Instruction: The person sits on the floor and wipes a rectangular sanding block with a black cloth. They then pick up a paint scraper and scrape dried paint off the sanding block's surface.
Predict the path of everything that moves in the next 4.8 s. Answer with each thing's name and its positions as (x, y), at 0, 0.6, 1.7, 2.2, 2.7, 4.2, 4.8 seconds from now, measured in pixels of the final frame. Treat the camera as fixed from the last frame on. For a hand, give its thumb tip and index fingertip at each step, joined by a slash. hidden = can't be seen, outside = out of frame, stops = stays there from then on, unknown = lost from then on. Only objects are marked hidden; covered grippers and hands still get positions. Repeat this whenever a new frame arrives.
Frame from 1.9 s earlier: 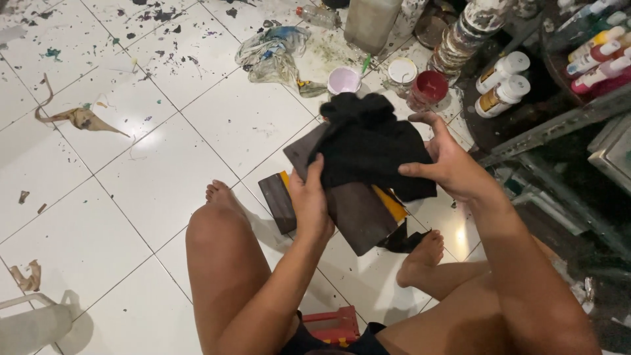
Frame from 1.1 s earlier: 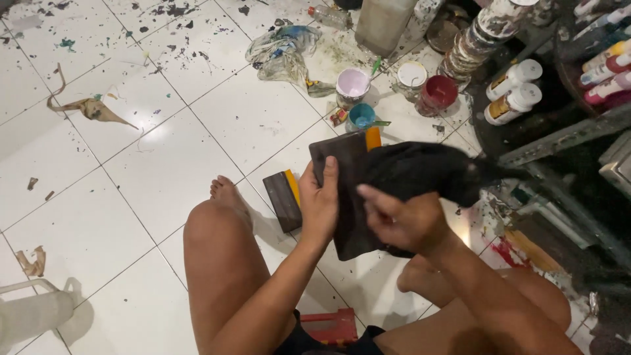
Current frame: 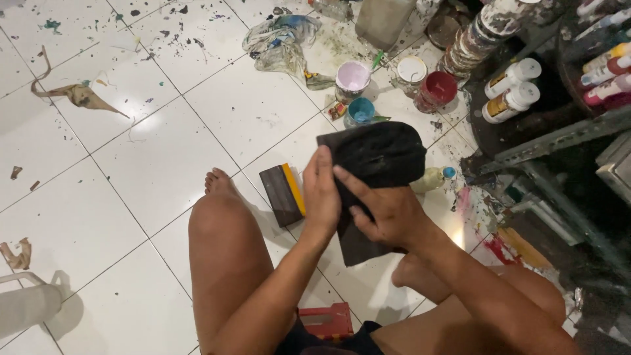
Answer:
large dark squeegee with orange blade: (357, 200) (359, 196) (367, 194) (363, 182) (352, 180) (391, 216) (468, 209)
black cloth: (380, 160) (383, 153) (389, 168) (395, 165) (385, 163) (438, 155) (467, 154)
left hand: (320, 146)/(345, 158) (321, 149)/(345, 163) (346, 148)/(360, 155) (332, 149)/(347, 146) (319, 150)/(327, 133) (391, 209)/(409, 159) (408, 309)/(440, 210)
right hand: (352, 214)/(335, 172) (360, 213)/(343, 181) (352, 213)/(347, 178) (361, 209)/(348, 186) (353, 225)/(342, 203) (384, 193)/(389, 152) (577, 143)/(518, 131)

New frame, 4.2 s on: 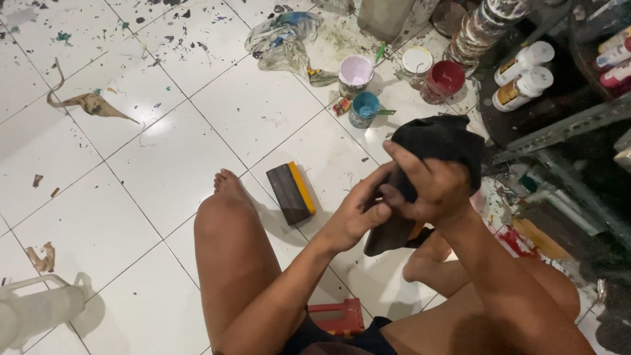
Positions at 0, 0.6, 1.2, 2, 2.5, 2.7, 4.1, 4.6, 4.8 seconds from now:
large dark squeegee with orange blade: (392, 212) (470, 203) (395, 151) (404, 181) (392, 197) (399, 196) (398, 197) (400, 156) (384, 150)
black cloth: (439, 148) (469, 146) (509, 112) (434, 148) (394, 160) (403, 158) (407, 156) (446, 124) (425, 137)
left hand: (390, 206)/(409, 153) (408, 306)/(440, 205) (378, 181)/(376, 166) (395, 200)/(398, 188) (388, 212)/(395, 186) (392, 213)/(401, 188) (379, 208)/(397, 195) (355, 179)/(333, 126) (362, 167)/(369, 153)
right hand: (386, 189)/(388, 147) (583, 130)/(522, 120) (542, 125)/(571, 92) (450, 158)/(413, 137) (430, 186)/(385, 165) (442, 149)/(395, 149) (433, 229)/(392, 165) (413, 162)/(402, 146) (392, 176)/(371, 163)

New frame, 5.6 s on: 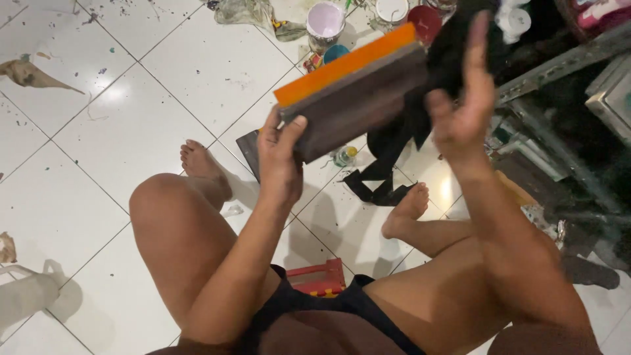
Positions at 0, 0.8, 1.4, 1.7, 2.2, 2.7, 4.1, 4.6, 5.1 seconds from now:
large dark squeegee with orange blade: (353, 94) (249, 150) (263, 159) (262, 157) (257, 153) (258, 155) (273, 110) (272, 106) (267, 101)
black cloth: (444, 74) (458, 169) (357, 203) (344, 203) (344, 197) (344, 197) (344, 197) (344, 197) (343, 213)
left hand: (302, 119)/(289, 96) (236, 170)/(235, 167) (272, 129)/(263, 128) (265, 124)/(255, 127) (252, 152)/(245, 160) (217, 156)/(200, 155) (269, 114)/(259, 111) (265, 107)/(256, 104) (266, 131)/(247, 134)
right hand: (438, 96)/(483, 19) (487, 141)/(477, 139) (345, 236)/(346, 225) (313, 225)/(315, 211) (262, 161)/(286, 153) (262, 164)/(280, 153) (270, 122)/(292, 116) (279, 133)/(294, 121) (344, 230)/(348, 223)

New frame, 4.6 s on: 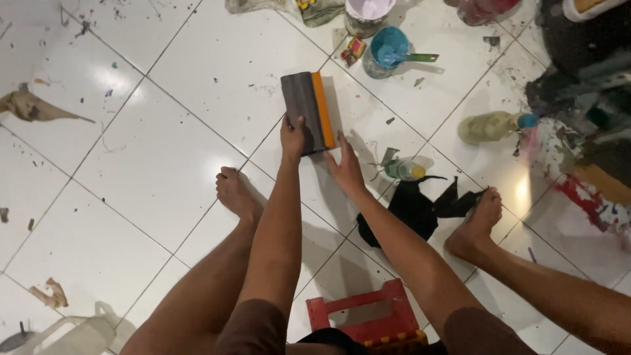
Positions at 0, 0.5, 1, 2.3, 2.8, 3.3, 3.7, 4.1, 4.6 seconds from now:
black cloth: (404, 212) (395, 223) (484, 275) hidden hidden hidden hidden (622, 299) (622, 299)
left hand: (300, 115)/(288, 110) (305, 146)/(283, 150) (355, 124)/(332, 112) (547, 170)/(558, 164) (570, 177)/(583, 170) outside (627, 175)/outside outside (553, 174)/(581, 144)
right hand: (325, 153)/(339, 133) (399, 242)/(402, 232) (521, 284)/(509, 255) outside outside outside (627, 183)/(628, 166) (608, 172)/(625, 158) (600, 172)/(623, 161)

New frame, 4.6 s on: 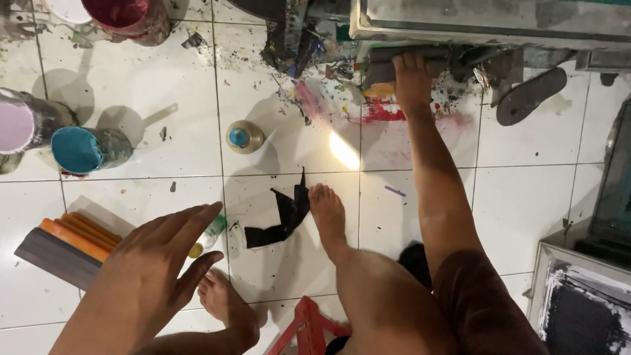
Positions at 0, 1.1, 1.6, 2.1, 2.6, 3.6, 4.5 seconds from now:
paint-stained squeegee with yellow blade: (402, 71) (404, 74) (404, 72) (407, 91) (455, 109) (240, 319) (48, 254)
left hand: (213, 260)/(216, 207) (213, 258)/(220, 203) (210, 259)/(218, 204) (202, 264)/(210, 205) (178, 301)/(176, 228) outside outside/(28, 324)
right hand: (391, 83)/(395, 64) (378, 79)/(367, 68) (378, 81)/(368, 65) (382, 104)/(382, 86) (442, 120)/(445, 115) outside outside

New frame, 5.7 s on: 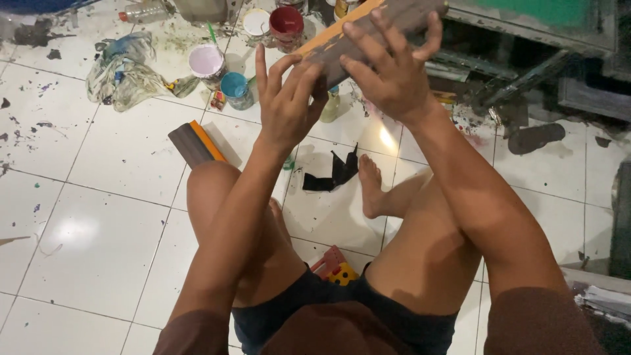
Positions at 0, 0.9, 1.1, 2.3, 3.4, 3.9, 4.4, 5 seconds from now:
paint-stained squeegee with yellow blade: (365, 35) (329, 51) (337, 54) (335, 128) (314, 3) (323, 7) outside outside
left hand: (318, 74)/(319, 70) (300, 75)/(299, 67) (306, 80)/(303, 69) (332, 100)/(326, 84) (275, 58)/(272, 65) (284, 50)/(286, 43) (271, 32)/(272, 39) outside
right hand: (343, 51)/(348, 66) (385, 35)/outside (382, 41)/outside (340, 98)/(317, 44) (334, 35)/(335, 43) (343, 32)/(344, 38) (336, 95)/(343, 98) (340, 78)/(334, 60)

